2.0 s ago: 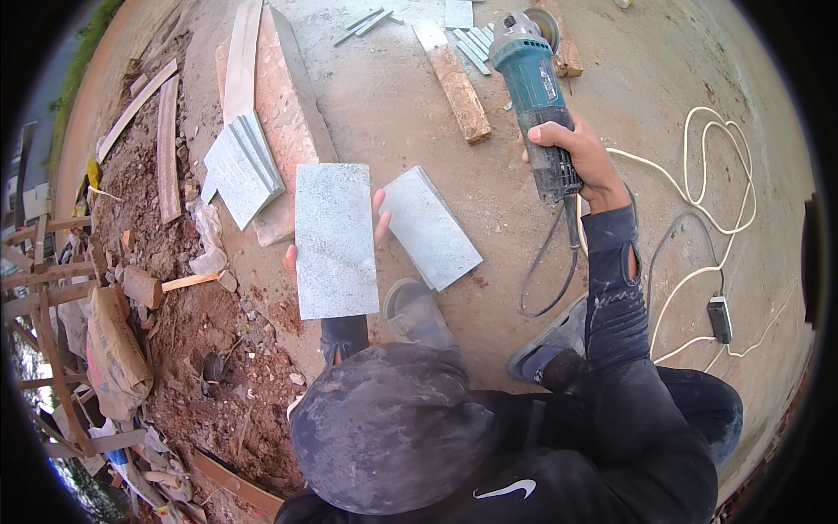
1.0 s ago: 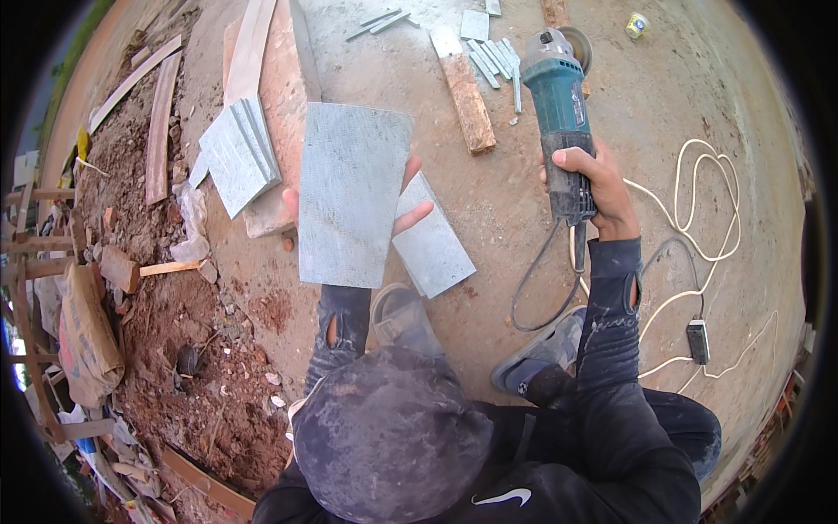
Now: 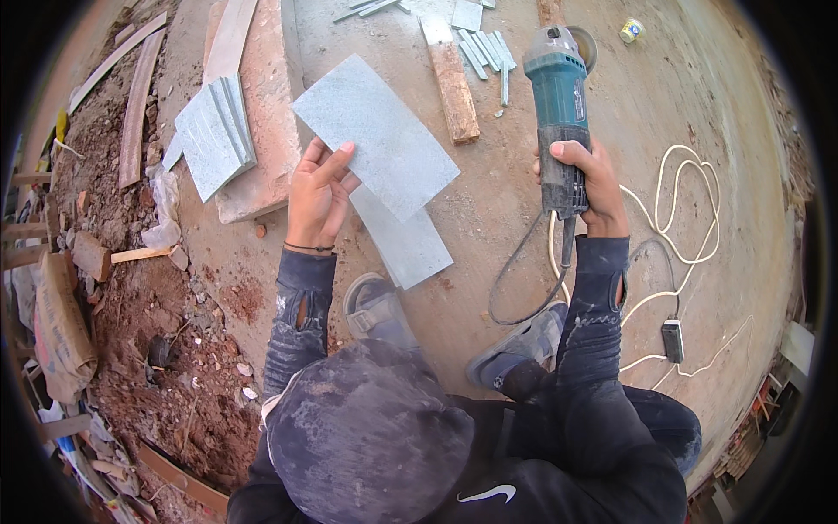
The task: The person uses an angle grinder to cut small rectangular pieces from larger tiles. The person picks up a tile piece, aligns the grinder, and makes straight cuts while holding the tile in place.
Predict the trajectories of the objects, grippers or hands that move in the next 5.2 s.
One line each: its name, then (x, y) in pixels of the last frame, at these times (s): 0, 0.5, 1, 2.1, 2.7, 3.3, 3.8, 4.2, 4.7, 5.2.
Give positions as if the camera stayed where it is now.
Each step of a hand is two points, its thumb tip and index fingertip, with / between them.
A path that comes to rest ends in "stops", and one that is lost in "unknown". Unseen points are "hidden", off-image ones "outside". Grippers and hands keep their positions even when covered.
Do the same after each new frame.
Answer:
teal angle grinder: (560, 111) (562, 113) (560, 109) (564, 110) (580, 122) (528, 123) (427, 136) (430, 143) (432, 138) (426, 103)
gray rectangular stone tile: (376, 136) (378, 132) (381, 136) (409, 183) (446, 96) (447, 90) stops
left hand: (347, 145)/(345, 127) (335, 135)/(345, 118) (345, 145)/(357, 128) (397, 168)/(404, 169) (424, 75)/(423, 84) (443, 127)/(436, 127) (413, 128)/(420, 127) stops
right hand: (556, 145)/(547, 143) (559, 145)/(548, 140) (558, 147)/(550, 143) (557, 146)/(552, 138) (575, 163)/(564, 153) (518, 168)/(516, 151) (419, 185)/(437, 160) (420, 192)/(439, 169) (420, 185)/(436, 168) (415, 143)/(434, 134)

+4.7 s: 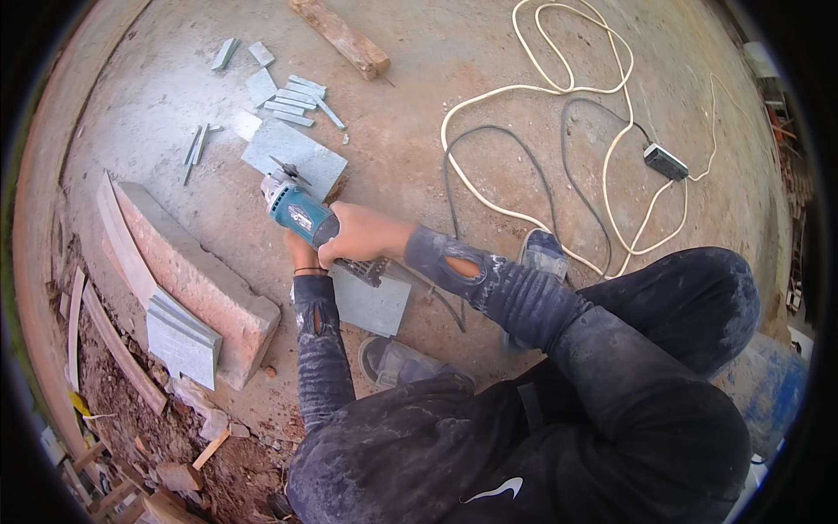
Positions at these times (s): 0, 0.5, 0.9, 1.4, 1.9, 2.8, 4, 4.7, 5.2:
teal angle grinder: (308, 216) (282, 195) (305, 203) (299, 201) (304, 194) (303, 181) (308, 167) (338, 128) (313, 156)
gray rectangular stone tile: (296, 156) (298, 153) (298, 154) (295, 154) (295, 153) (293, 150) (282, 169) (177, 349) (186, 355)
left hand: (307, 211)/(313, 206) (304, 211)/(311, 203) (310, 212)/(312, 204) (307, 214)/(311, 208) (312, 212)/(314, 200) (311, 210)/(311, 200) (312, 193)/(311, 188) (199, 372)/(200, 363) (210, 381)/(206, 377)
right hand: (328, 260)/(334, 231) (299, 233)/(312, 206) (330, 242)/(337, 211) (316, 244)/(328, 214) (329, 234)/(336, 202) (326, 221)/(334, 190) (345, 200)/(334, 180) (370, 168)/(367, 153) (345, 196)/(341, 172)

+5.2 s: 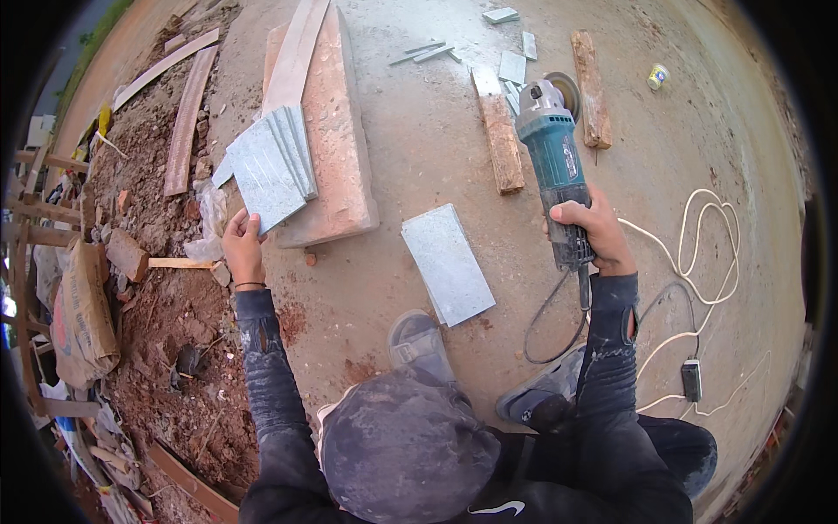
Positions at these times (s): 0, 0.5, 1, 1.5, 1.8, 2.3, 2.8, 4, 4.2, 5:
teal angle grinder: (555, 164) (562, 170) (572, 187) (569, 179) (575, 181) (588, 178) (584, 174) (578, 172) (579, 169) (583, 167)
gray rectangular stone tile: (448, 265) (448, 265) (448, 265) (445, 255) (421, 276) (419, 240) (414, 231) (423, 243) (421, 239) (439, 214)
left hand: (253, 214)/(250, 209) (234, 226)/(234, 218) (338, 260)/(313, 252) (471, 277)/(410, 243) (441, 293)/(388, 252) (360, 238)/(420, 198) (353, 222)/(418, 185) (343, 244)/(431, 204) (345, 240)/(433, 199) (402, 202)/(410, 188)
right hand: (557, 210)/(553, 191) (556, 208)/(551, 196) (560, 206)/(557, 195) (558, 210)/(557, 200) (565, 208)/(562, 199) (579, 203)/(578, 193) stops

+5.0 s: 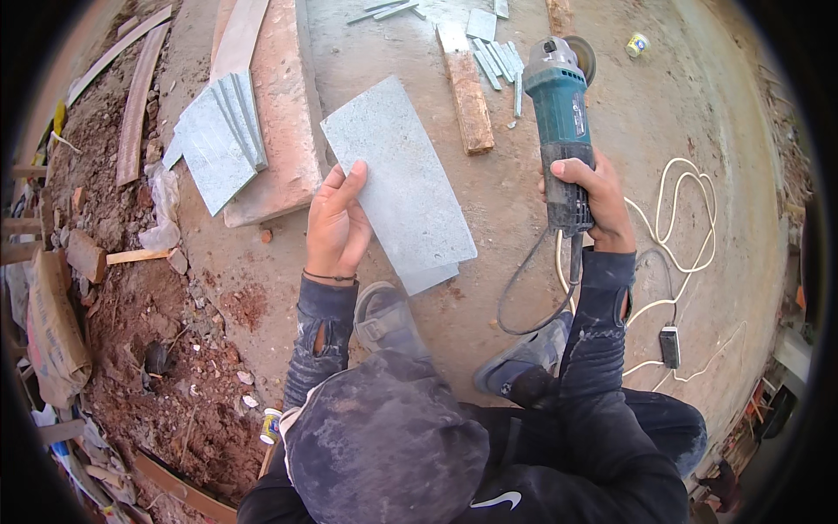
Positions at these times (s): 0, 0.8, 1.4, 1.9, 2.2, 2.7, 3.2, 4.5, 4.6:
teal angle grinder: (562, 124) (565, 129) (565, 125) (567, 123) (568, 128) (572, 130) (571, 128) (514, 143) (483, 147)
gray rectangular stone tile: (399, 177) (400, 173) (377, 154) (402, 157) (411, 158) (385, 201) (423, 228) (475, 86) (481, 82)
left hand: (357, 167)/(367, 150) (348, 150)/(349, 133) (361, 161)/(347, 147) (350, 156)/(359, 140) (348, 144)/(364, 128) (356, 164)/(389, 141) (382, 211)/(401, 209) (449, 150)/(447, 149) (446, 149)/(448, 146)
right hand: (557, 164)/(553, 155) (562, 166)/(557, 160) (562, 167)/(559, 160) (562, 167)/(559, 158) (564, 168)/(561, 162) (568, 169)/(563, 162) (567, 166)/(563, 154) (507, 189)/(507, 162) (476, 196)/(485, 166)

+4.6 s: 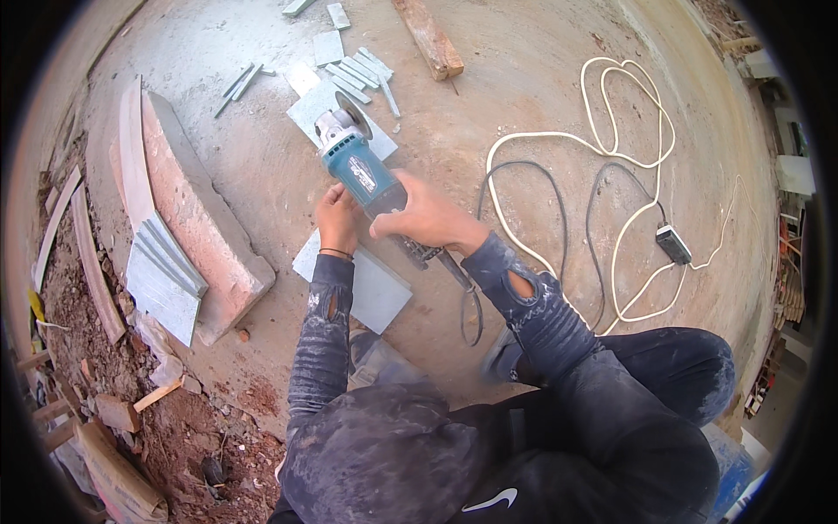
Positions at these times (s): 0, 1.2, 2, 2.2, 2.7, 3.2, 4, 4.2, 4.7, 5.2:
teal angle grinder: (364, 177) (331, 183) (356, 190) (346, 187) (333, 152) (358, 180) (384, 175) (400, 174) (361, 153) (354, 159)
gray rectangular stone tile: (327, 121) (341, 127) (347, 124) (344, 125) (345, 123) (344, 122) (338, 120) (333, 121) (330, 116) (347, 118)
left hand: (350, 185)/(352, 180) (337, 200)/(344, 190) (351, 192)/(353, 181) (347, 195)/(350, 185) (348, 190)/(348, 178) (348, 191)/(349, 178) (350, 184)/(341, 173) (350, 185)/(336, 172) (352, 187)/(337, 174) (345, 177)/(345, 167)
right hand: (377, 229)/(380, 190) (342, 227)/(360, 194) (373, 238)/(381, 204) (356, 233)/(371, 203) (350, 196)/(366, 164) (371, 231)/(383, 199) (408, 218)/(407, 185) (433, 215)/(423, 179) (401, 180)/(383, 155) (384, 207)/(373, 176)

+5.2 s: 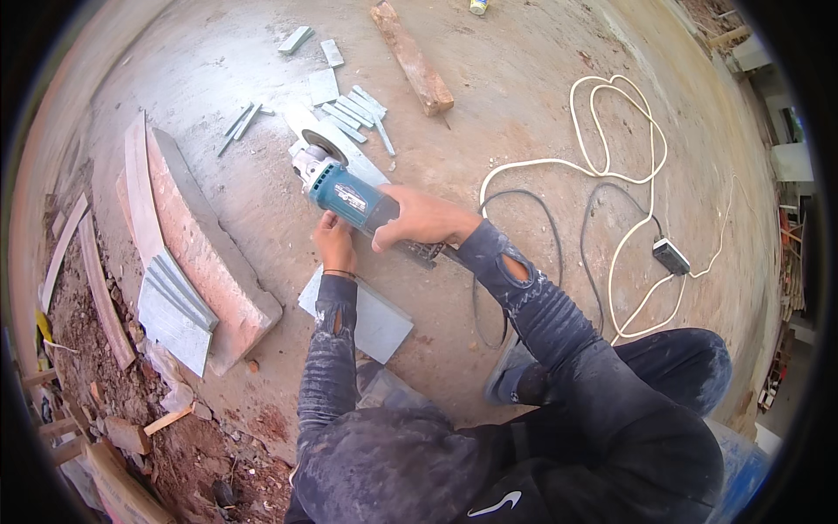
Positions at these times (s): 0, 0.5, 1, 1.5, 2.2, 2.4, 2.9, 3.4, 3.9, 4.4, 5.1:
teal angle grinder: (351, 199) (420, 158) (390, 178) (381, 184) (391, 191) (389, 188) (403, 176) (401, 179) (401, 181) (398, 180) (404, 175)
gray rectangular stone tile: (343, 157) (233, 231) (167, 331) stops
gray rectangular stone tile: (375, 320) (375, 320) (375, 320) (375, 320) (349, 299) (341, 313) (279, 307) (272, 304) (274, 305) (279, 309) (291, 268)
left hand: (345, 213)/(345, 203) (247, 273)/(246, 263) (185, 357)/(186, 350) (183, 369)/(178, 365) (389, 301)/(317, 304) (371, 317)/(308, 308) (230, 339)/(262, 259) (228, 325)/(250, 254) (228, 336)/(253, 259) (229, 334)/(278, 256) (276, 284)/(261, 265)
right hand: (381, 245)/(370, 215) (433, 211)/(430, 184) (413, 228)/(408, 206) (401, 235)/(399, 213) (401, 232)/(404, 214) (400, 233)/(400, 213) (412, 222)/(413, 199) (411, 221)/(413, 204) (413, 229)/(413, 207) (412, 228)/(413, 206) (414, 221)/(414, 202)

